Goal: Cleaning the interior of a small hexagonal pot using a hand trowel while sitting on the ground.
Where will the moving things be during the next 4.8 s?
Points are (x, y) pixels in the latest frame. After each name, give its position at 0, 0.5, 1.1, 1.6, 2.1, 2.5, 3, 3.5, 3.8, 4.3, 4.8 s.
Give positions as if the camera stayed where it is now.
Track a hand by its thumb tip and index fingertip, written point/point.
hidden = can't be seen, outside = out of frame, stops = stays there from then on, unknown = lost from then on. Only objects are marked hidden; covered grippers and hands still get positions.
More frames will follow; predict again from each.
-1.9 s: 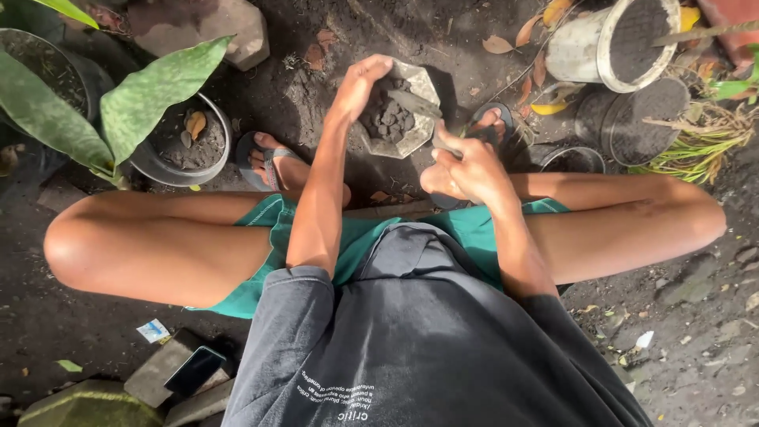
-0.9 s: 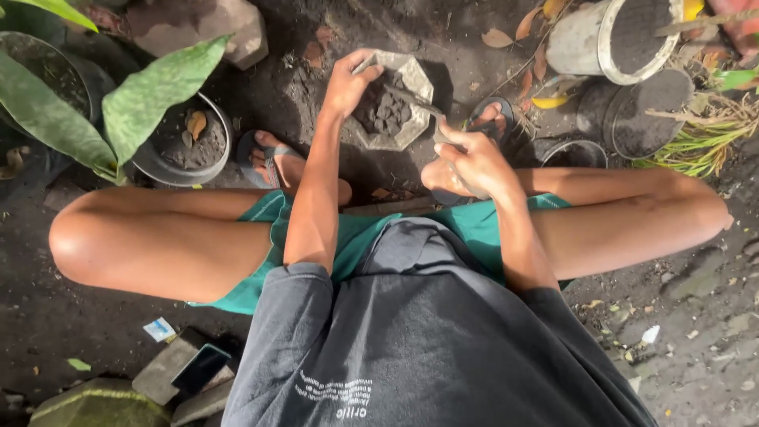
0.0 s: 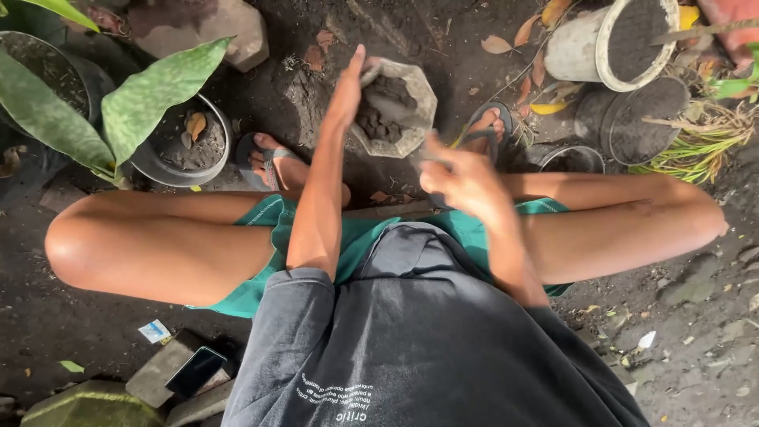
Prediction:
small metal hand trowel: (420, 126) (428, 130) (425, 123) (427, 134) (411, 148) (409, 142) (416, 141) (418, 129) (416, 136) (412, 147) (429, 143)
left hand: (354, 51)/(376, 57) (350, 45)/(386, 60) (357, 45)/(378, 59) (363, 52)/(372, 55) (351, 47)/(372, 59) (353, 42)/(375, 64) (349, 41)/(373, 58) (354, 44)/(370, 57) (355, 46)/(374, 64) (360, 47)/(368, 47) (371, 50)/(380, 51)
right hand: (432, 164)/(426, 139) (436, 177)/(430, 154) (435, 174)/(430, 145) (440, 169)/(436, 142) (425, 185)/(419, 161) (423, 177)/(415, 153) (429, 178)/(419, 151) (432, 175)/(423, 145) (429, 180)/(422, 154) (428, 179)/(420, 157) (445, 180)/(440, 159)

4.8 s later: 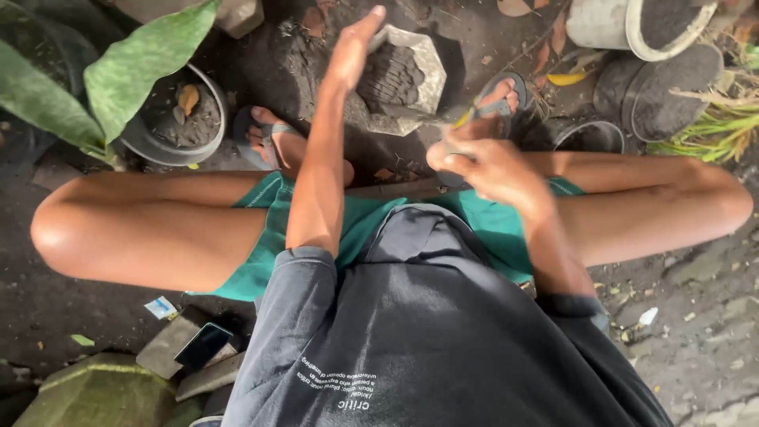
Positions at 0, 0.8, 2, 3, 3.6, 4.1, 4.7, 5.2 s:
small metal hand trowel: (436, 121) (438, 130) (430, 126) (436, 118) (440, 102) (449, 111) (444, 103) (444, 111)
left hand: (373, 16)/(383, 17) (391, 44)/(386, 47) (385, 38)/(385, 35) (383, 40)/(382, 43) (380, 36)/(382, 37) stops
right hand: (453, 161)/(448, 138) (461, 175)/(459, 158) (448, 169)/(441, 141) (456, 165)/(446, 134) (457, 155)/(452, 115) (466, 155)/(460, 132) (453, 148)/(456, 116) (456, 151)/(452, 140)

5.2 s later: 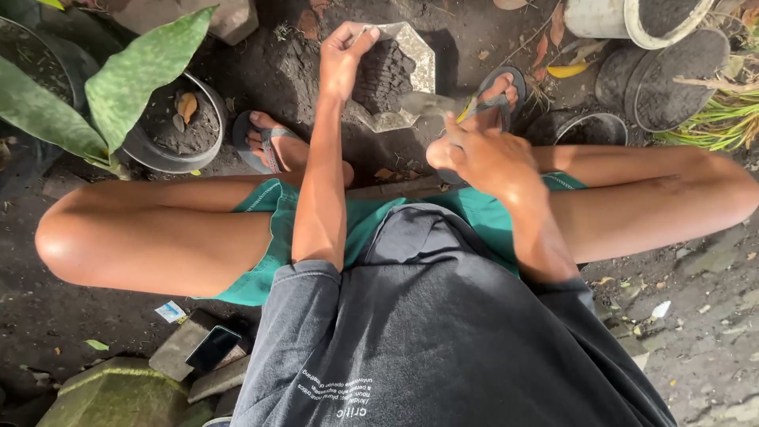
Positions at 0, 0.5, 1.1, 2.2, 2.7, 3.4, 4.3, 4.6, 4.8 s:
small metal hand trowel: (442, 109) (444, 114) (438, 111) (444, 81) (454, 74) (439, 68) (434, 62) (431, 57) (442, 60)
right hand: (456, 150)/(451, 139) (467, 156)/(462, 141) (458, 150)/(450, 121) (474, 119)/(459, 90) (461, 115)/(457, 82) (455, 113)/(449, 84) (449, 109)/(442, 79) (447, 102)/(437, 70) (456, 103)/(447, 70)

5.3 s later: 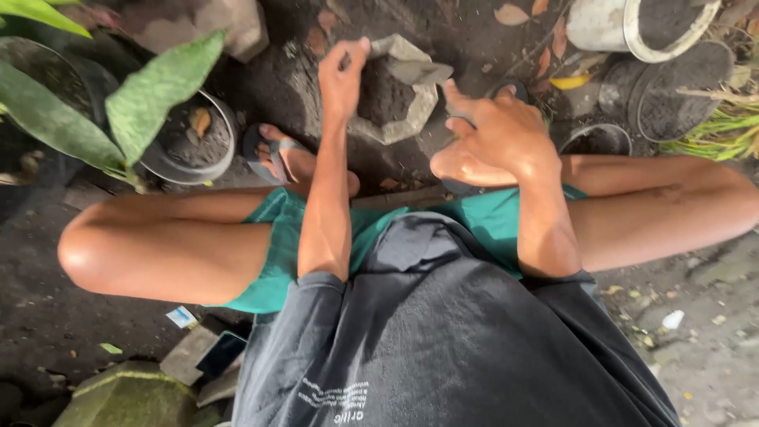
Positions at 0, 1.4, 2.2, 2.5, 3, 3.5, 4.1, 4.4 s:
small metal hand trowel: (440, 77) (441, 123) (415, 107) (423, 114) (433, 109) (411, 118) (412, 121) (411, 114)
left hand: (369, 51)/(372, 58) (378, 49)/(382, 50) (373, 49)/(396, 56) (367, 47)/(387, 53) stops
right hand: (465, 136)/(443, 92) (474, 164)/(454, 129) (440, 160)/(427, 113) (445, 164)/(432, 122) (456, 156)/(442, 118) (440, 160)/(424, 125) (431, 161)/(416, 127) (435, 162)/(422, 123)

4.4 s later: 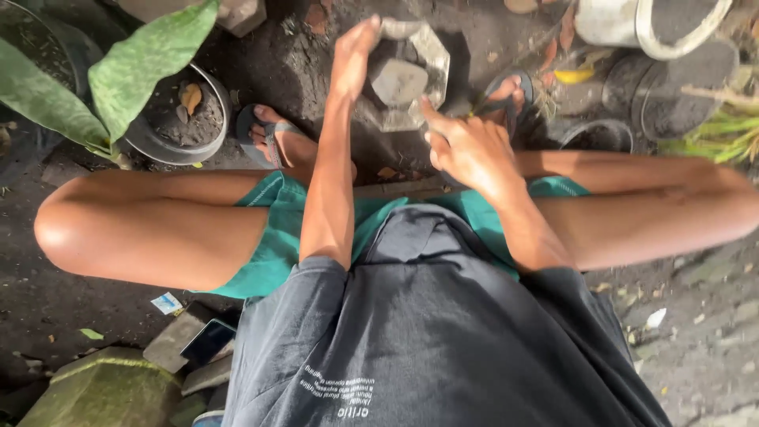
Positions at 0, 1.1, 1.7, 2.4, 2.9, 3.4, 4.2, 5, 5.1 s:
small metal hand trowel: (417, 96) (414, 121) (419, 121) (422, 116) (413, 122) (416, 119) (432, 124) (444, 120) (427, 119)
left hand: (378, 29)/(393, 29) (386, 29)/(387, 24) stops
right hand: (440, 148)/(429, 107) (429, 168)/(422, 131) (436, 170)/(430, 134) (439, 164)/(427, 126) (435, 164)/(425, 127) (439, 162)/(427, 128) (461, 165)/(443, 133) (463, 164)/(451, 135) (451, 162)/(443, 130)

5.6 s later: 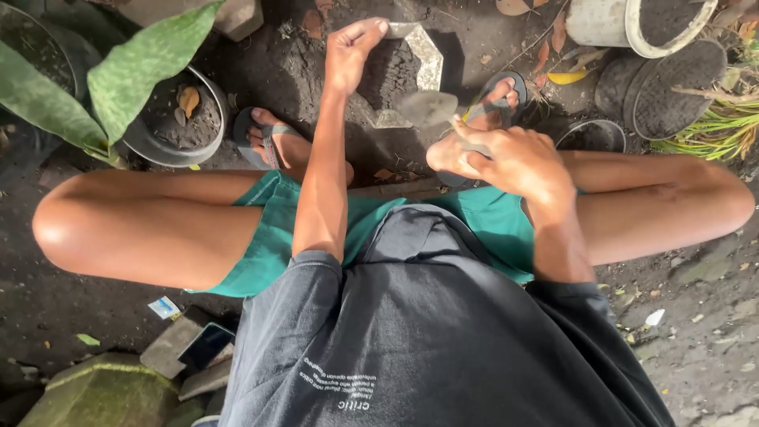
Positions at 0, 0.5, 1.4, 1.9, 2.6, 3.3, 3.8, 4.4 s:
small metal hand trowel: (447, 115) (453, 107) (445, 97) (448, 83) (444, 85) (441, 98) (441, 99) (452, 101)
right hand: (468, 156)/(452, 124) (477, 155)/(460, 119) (462, 143)/(449, 105) (461, 136)/(456, 97) (456, 134)/(451, 97) (455, 149)/(453, 100) (462, 149)/(450, 107) (467, 147)/(460, 111)

